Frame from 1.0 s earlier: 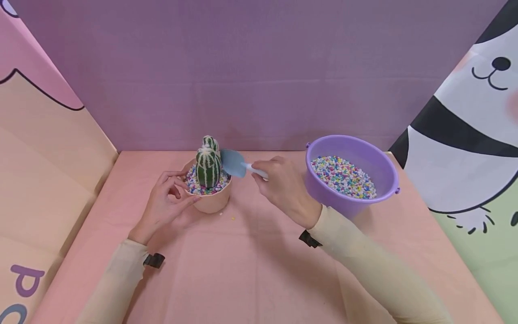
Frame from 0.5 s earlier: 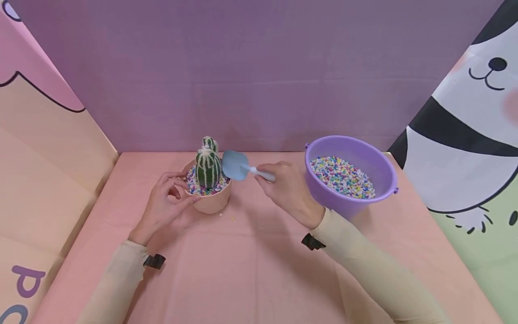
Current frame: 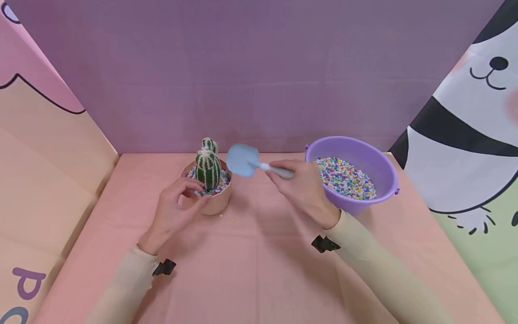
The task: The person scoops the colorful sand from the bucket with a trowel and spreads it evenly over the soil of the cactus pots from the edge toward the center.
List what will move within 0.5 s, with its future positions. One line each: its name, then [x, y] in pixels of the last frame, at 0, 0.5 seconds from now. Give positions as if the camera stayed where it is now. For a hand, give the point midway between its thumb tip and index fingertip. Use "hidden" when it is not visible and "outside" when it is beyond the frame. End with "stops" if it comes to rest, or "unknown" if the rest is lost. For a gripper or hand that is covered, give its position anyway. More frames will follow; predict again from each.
light blue trowel: [253, 163] [272, 155]
left hand: [217, 193] [243, 191]
right hand: [277, 168] [294, 160]

